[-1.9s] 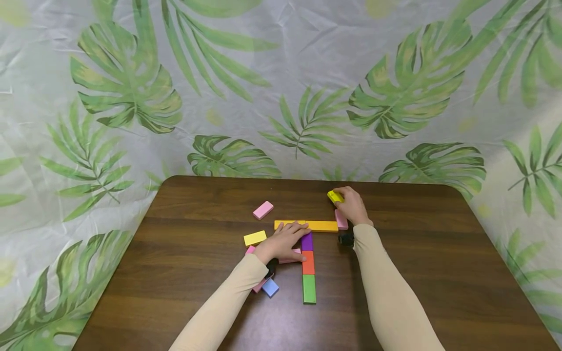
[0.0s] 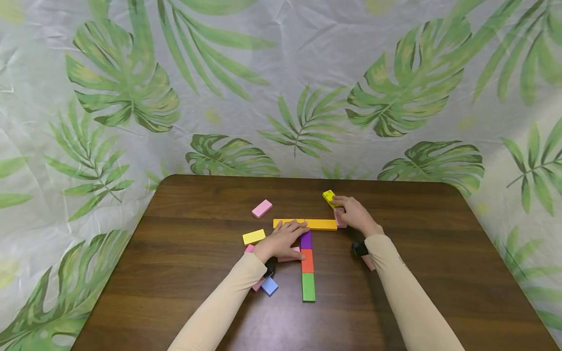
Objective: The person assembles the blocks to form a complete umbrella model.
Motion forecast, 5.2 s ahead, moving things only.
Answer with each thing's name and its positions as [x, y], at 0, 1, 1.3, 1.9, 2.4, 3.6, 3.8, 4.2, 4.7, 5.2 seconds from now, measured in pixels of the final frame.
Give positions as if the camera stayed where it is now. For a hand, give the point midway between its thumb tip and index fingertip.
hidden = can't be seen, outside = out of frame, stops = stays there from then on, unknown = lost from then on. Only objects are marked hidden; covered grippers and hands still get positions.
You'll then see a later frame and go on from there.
light pink block: [368, 262] [368, 262] [368, 262] [368, 262] [368, 262] [368, 262] [367, 257] [368, 258] [366, 254] [360, 244]
right hand: [337, 205] [338, 208] [339, 207] [338, 207] [346, 207] [361, 239] [364, 247] [367, 254] [367, 250] [361, 240]

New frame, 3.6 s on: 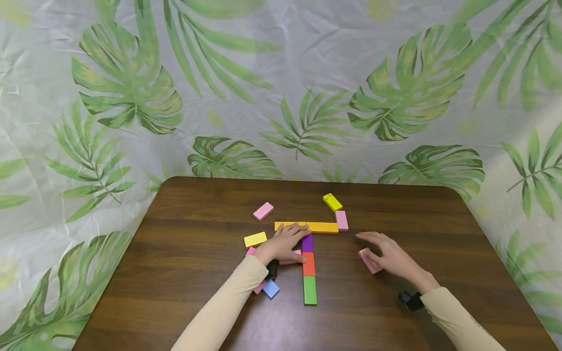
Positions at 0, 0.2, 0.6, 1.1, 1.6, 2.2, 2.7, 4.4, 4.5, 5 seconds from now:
light pink block: [369, 260] [369, 260] [370, 261] [368, 257] [361, 247] [352, 227] [345, 218] [323, 199] [321, 200] [313, 204]
right hand: [362, 243] [365, 250] [368, 257] [368, 254] [362, 244] [354, 225] [346, 214] [328, 198] [326, 199] [320, 204]

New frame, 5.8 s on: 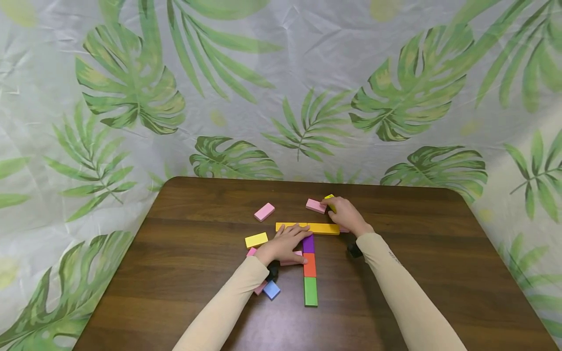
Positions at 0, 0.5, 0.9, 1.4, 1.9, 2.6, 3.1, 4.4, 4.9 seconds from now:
light pink block: [315, 206] [315, 204] [313, 201] [313, 196] [314, 192] stops

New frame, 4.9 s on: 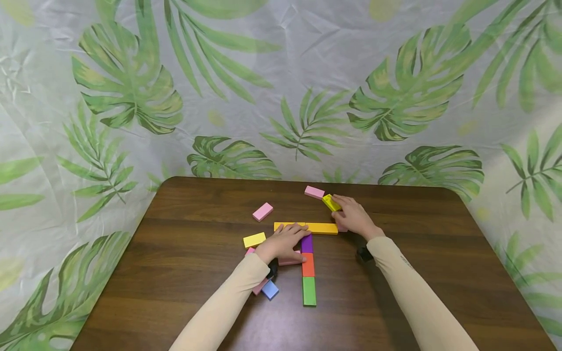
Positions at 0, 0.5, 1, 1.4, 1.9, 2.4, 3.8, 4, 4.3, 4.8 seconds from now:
light pink block: [263, 211] [263, 211] [263, 211] [264, 209] [265, 207] [271, 202] [290, 194] [291, 193] [292, 192] [294, 190]
left hand: [313, 244] [311, 239] [279, 227] [273, 226] [274, 224] [281, 217] [296, 205] [297, 204] [300, 204] [302, 202]
right hand: [335, 205] [335, 213] [325, 227] [313, 240] [309, 245] [308, 245] unknown

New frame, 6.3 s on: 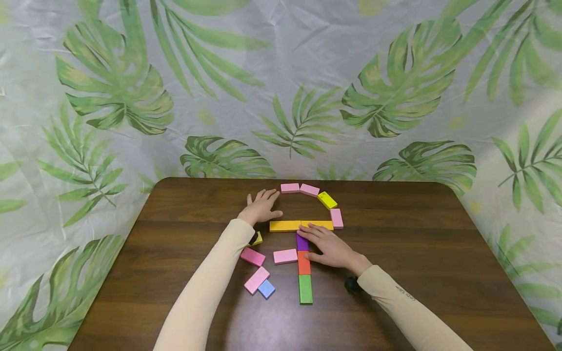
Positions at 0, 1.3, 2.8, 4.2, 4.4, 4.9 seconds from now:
pale yellow block: [257, 239] [254, 239] [263, 210] [272, 195] stops
left hand: [284, 202] [257, 251] [269, 220] [279, 204] stops

